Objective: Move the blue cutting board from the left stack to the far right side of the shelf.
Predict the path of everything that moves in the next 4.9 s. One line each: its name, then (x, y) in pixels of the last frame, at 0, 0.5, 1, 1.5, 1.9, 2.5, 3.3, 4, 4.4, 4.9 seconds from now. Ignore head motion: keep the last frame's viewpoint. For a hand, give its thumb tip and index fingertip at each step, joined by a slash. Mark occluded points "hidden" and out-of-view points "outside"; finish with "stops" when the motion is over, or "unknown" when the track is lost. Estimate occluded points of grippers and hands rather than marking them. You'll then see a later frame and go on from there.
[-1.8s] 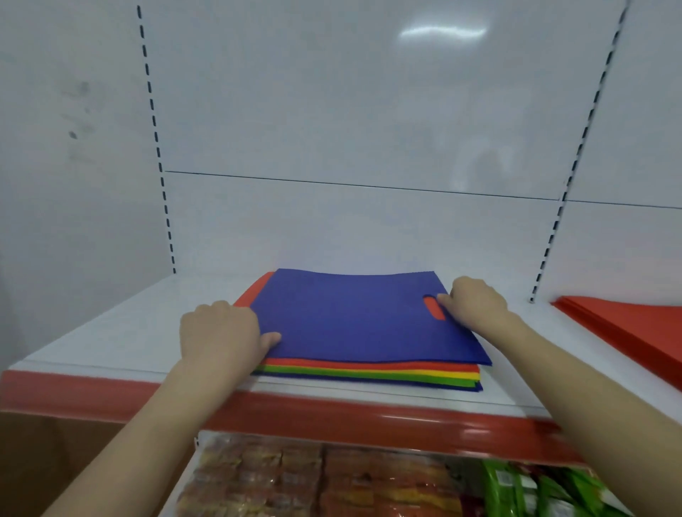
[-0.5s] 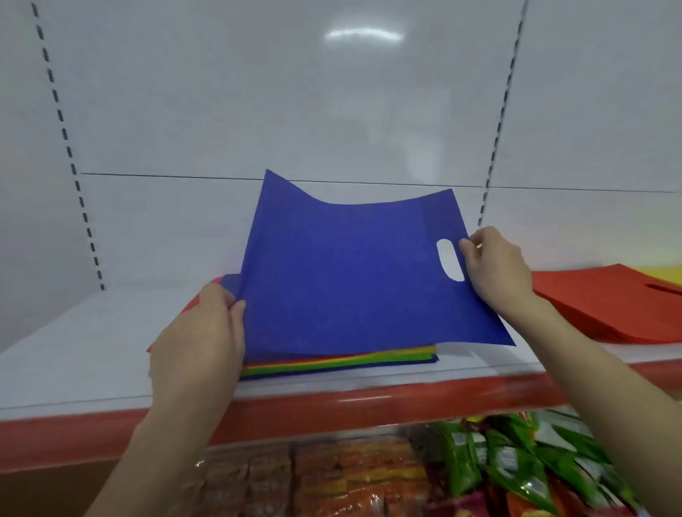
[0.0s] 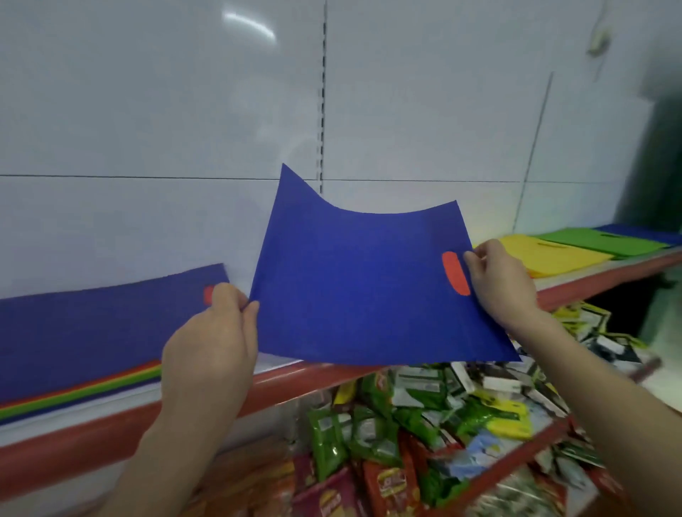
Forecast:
blue cutting board with handle slot: (373, 286) (634, 298) outside outside outside outside (655, 234) (652, 235) (656, 234) (673, 230)
left hand: (253, 296)/(239, 306) (545, 288)/(539, 293) (663, 273)/(655, 278) outside outside (681, 224)/(667, 228) (645, 239)/(641, 240) (645, 239)/(644, 244) (650, 235)/(650, 241) (681, 243)/(667, 251)
right hand: (469, 248)/(477, 254) outside outside outside outside outside (648, 218)/(646, 222) (642, 226)/(646, 232) (644, 222)/(643, 227) (636, 218)/(633, 224)

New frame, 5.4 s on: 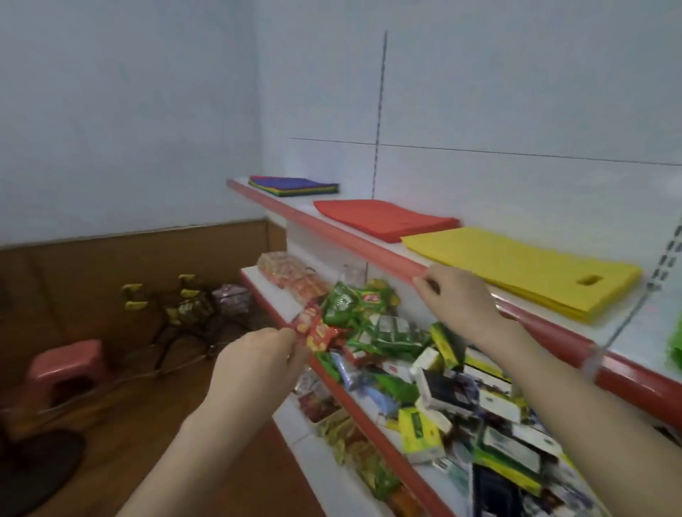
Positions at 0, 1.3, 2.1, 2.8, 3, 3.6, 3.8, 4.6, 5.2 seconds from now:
blue cutting board with handle slot: (290, 182) (290, 182) (290, 182) (289, 184) (287, 184) (284, 178) (282, 173) (290, 188) (311, 258)
left hand: (314, 332)/(300, 341) (185, 199)/(179, 205) (245, 176)/(244, 180) (267, 180)/(263, 179) (267, 179)/(262, 177) (261, 171)/(256, 172) (257, 167)/(254, 169) (277, 187)/(268, 184) (315, 223)/(314, 224)
right hand: (415, 272)/(430, 295) (226, 190)/(230, 197) (299, 169)/(305, 176) (321, 184)/(317, 187) (320, 182)/(317, 185) (318, 171)/(321, 177) (317, 164)/(321, 171) (316, 177)/(323, 187) (309, 278)/(311, 313)

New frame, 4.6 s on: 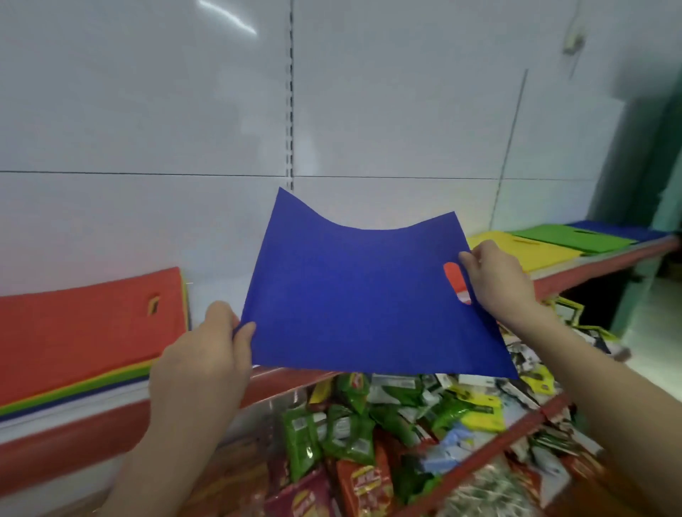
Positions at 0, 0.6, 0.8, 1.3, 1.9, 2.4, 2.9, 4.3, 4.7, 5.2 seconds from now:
blue cutting board with handle slot: (368, 298) (644, 317) (681, 308) outside outside outside (643, 222) (615, 234) stops
left hand: (246, 334)/(229, 343) (557, 297)/(543, 303) (593, 284)/(579, 289) (668, 268)/(659, 268) outside (671, 244)/(674, 238) (625, 241)/(630, 238) (615, 235)/(626, 237) (612, 237)/(621, 240) (643, 228)/(639, 234)
right hand: (465, 247)/(476, 257) outside outside outside outside outside (676, 202)/(676, 207) (611, 221)/(622, 225) (609, 222)/(620, 227) (621, 206)/(622, 214)

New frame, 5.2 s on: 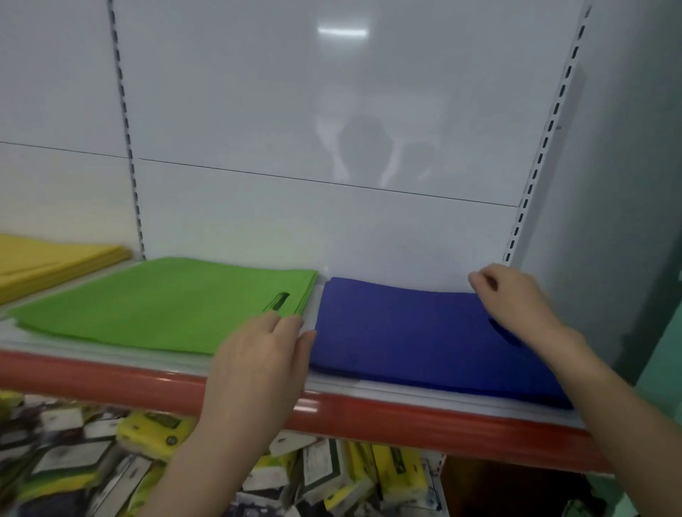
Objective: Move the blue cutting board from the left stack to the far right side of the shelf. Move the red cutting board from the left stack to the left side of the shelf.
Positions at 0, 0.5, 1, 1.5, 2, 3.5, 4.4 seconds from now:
left hand: (312, 332)/(297, 346) outside unknown
right hand: (473, 271)/(478, 295) outside outside outside outside outside outside

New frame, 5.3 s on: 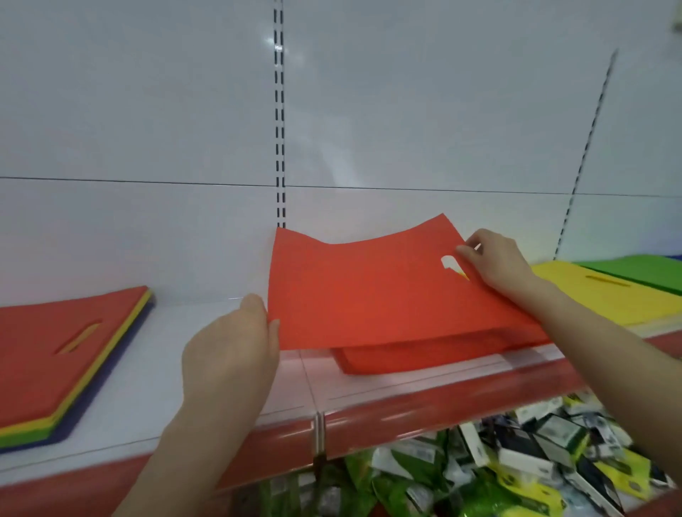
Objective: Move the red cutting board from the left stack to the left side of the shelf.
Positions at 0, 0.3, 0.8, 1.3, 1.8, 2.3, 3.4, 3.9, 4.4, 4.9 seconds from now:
red cutting board with handle slot: (378, 293) (416, 298) (426, 315) (434, 312) (414, 319) (389, 302) stops
red cutting board with handle slot: (37, 352) (37, 352) (37, 352) (37, 352) (37, 352) (37, 352) (37, 352) (17, 367) (30, 341) (116, 291)
left hand: (270, 350)/(256, 345) (334, 373)/(329, 362) (353, 331)/(333, 343) (343, 324)/(328, 344) (326, 316)/(316, 334) (361, 300)/(334, 325) outside outside outside outside
right hand: (455, 245)/(463, 250) (472, 250)/(478, 253) (469, 274)/(474, 279) (453, 241)/(462, 256) (443, 236)/(448, 246) (442, 238)/(449, 251) (100, 275)/(119, 295) (107, 308)/(122, 316) (106, 266)/(134, 279) (174, 217)/(193, 235)

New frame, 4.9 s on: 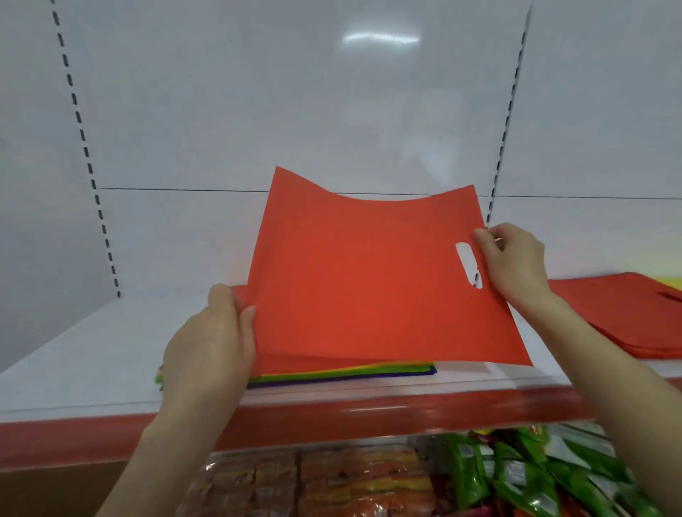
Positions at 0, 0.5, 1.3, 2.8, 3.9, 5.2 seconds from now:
red cutting board with handle slot: (373, 277) (548, 288) (632, 278) (530, 298) stops
red cutting board with handle slot: (298, 366) (298, 366) (298, 366) (298, 366) (298, 366) (306, 313)
left hand: (251, 296)/(235, 310) (483, 295)/(473, 301) (614, 294)/(619, 300) (598, 315)/(601, 327) (211, 330)/(182, 336) (191, 319)/(172, 327)
right hand: (479, 225)/(476, 237) outside outside (646, 242)/(646, 254) (370, 268)/(379, 278) (376, 235)/(383, 241)

